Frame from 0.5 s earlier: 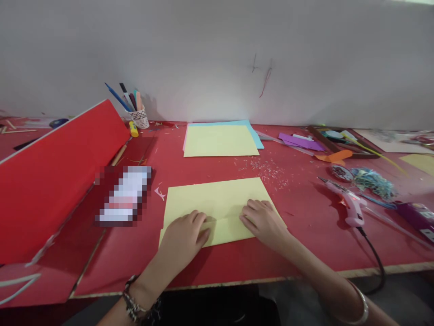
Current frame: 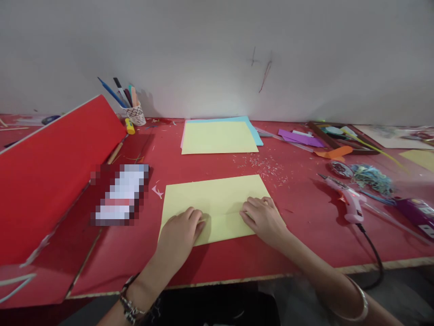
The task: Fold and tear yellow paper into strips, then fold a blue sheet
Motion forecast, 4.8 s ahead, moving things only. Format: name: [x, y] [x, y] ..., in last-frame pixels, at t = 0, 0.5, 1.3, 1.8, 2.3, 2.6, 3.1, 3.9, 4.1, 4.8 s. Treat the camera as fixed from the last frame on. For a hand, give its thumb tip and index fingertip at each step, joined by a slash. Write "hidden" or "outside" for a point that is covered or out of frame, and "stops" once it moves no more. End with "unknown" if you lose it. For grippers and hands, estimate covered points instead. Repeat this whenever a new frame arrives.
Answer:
left hand: [200, 221]/[198, 225] [199, 221]/[197, 224] [191, 220]/[193, 223] [187, 224]/[184, 227] [182, 225]/[179, 230] [178, 225]/[177, 226] [232, 270]/[235, 230] [205, 289]/[213, 242] [202, 287]/[212, 242] [223, 265]/[227, 231]
right hand: [242, 210]/[246, 218] [243, 209]/[246, 217] [242, 209]/[243, 216] [225, 217]/[232, 220] [227, 212]/[233, 220] [230, 210]/[232, 219] [228, 212]/[231, 218] [231, 212]/[234, 217] [246, 211]/[250, 212] [264, 208]/[268, 213]

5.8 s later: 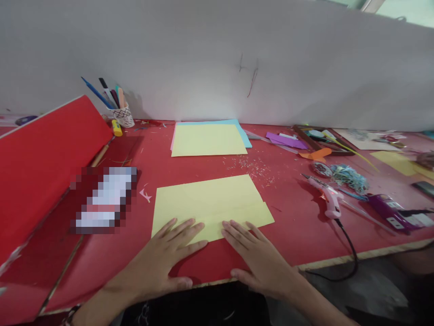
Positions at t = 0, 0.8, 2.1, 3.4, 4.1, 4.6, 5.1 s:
yellow paper sheet: [207, 208] [208, 212] [205, 209] [193, 208] [206, 221] [210, 208] [226, 217]
left hand: [190, 286]/[208, 242] [152, 282]/[160, 253] [170, 227]/[181, 234] [196, 222]/[202, 221] [163, 214]/[163, 221] [136, 209]/[145, 212] [210, 222]/[202, 234]
right hand: [231, 272]/[220, 231] [258, 237]/[254, 221] [220, 221]/[219, 229] [228, 220]/[230, 229] [241, 213]/[244, 224] [265, 211]/[259, 216] [229, 220]/[228, 227]

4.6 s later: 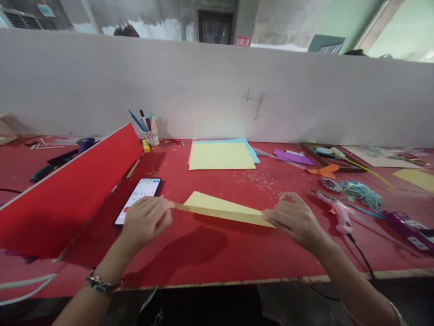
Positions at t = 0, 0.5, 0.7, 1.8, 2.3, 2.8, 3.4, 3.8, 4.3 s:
yellow paper sheet: [224, 211] [237, 218] [236, 221] [216, 212] [224, 221] [234, 208] [214, 208] [233, 212] [229, 212]
left hand: [169, 206]/[174, 210] [224, 221]/[217, 233] [228, 226]/[218, 236] [205, 226]/[212, 226] [189, 221]/[184, 231] [143, 189]/[149, 177] [234, 221]/[231, 226] [185, 214]/[178, 227] [208, 220]/[204, 227]
right hand: [270, 214]/[265, 220] [239, 221]/[239, 229] [236, 224]/[240, 234] [248, 224]/[251, 235] [256, 231]/[262, 243] [271, 223]/[268, 230] [244, 224]/[250, 236] [269, 221]/[270, 230] [257, 219]/[258, 225]

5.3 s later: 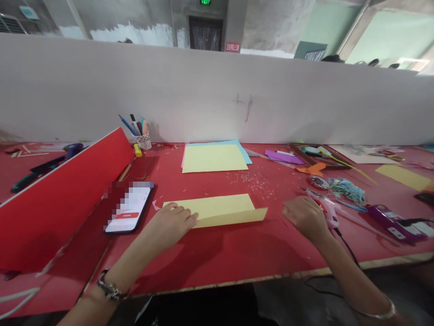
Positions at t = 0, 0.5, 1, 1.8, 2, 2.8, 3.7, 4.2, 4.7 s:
yellow paper sheet: [212, 211] [222, 224] [222, 224] [219, 228] [223, 221] [219, 193] [221, 212] stops
left hand: [185, 219]/[195, 219] [210, 253]/[215, 231] [205, 250]/[213, 233] [182, 260]/[200, 256] [172, 233]/[178, 215] [186, 236]/[196, 220] [197, 249]/[205, 245] [194, 241]/[197, 243] [194, 240]/[193, 242]
right hand: [285, 204]/[282, 212] [245, 254]/[237, 224] [244, 249]/[237, 232] [260, 247]/[252, 253] [263, 227]/[261, 234] [248, 206]/[238, 208] [242, 231]/[239, 237] [245, 225]/[246, 233] [230, 226]/[236, 234]

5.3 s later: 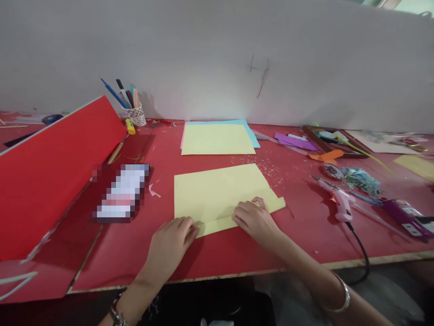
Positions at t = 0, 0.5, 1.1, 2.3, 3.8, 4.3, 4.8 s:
left hand: [193, 227]/[190, 233] [192, 228]/[189, 235] [178, 229]/[183, 230] [205, 269]/[209, 233] [231, 254]/[228, 226] [228, 254]/[227, 225] [204, 264]/[206, 231]
right hand: [235, 211]/[239, 221] [234, 211]/[239, 220] [235, 212]/[239, 221] [233, 213]/[239, 221] [235, 214]/[241, 219] [261, 205]/[268, 212] [261, 205]/[267, 213]

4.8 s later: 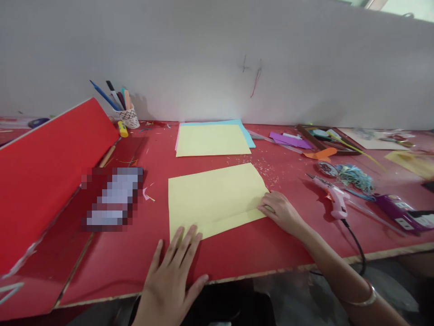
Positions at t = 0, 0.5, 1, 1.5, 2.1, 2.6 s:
left hand: [200, 269]/[201, 234] [192, 275]/[193, 238] [192, 275]/[193, 237] [189, 241]/[195, 229] [202, 216]/[202, 223] [201, 214]/[202, 220]
right hand: [257, 205]/[264, 213] [208, 270]/[196, 234] [263, 238]/[259, 210] [261, 221]/[255, 206] [221, 214]/[218, 219] [209, 214]/[207, 216]

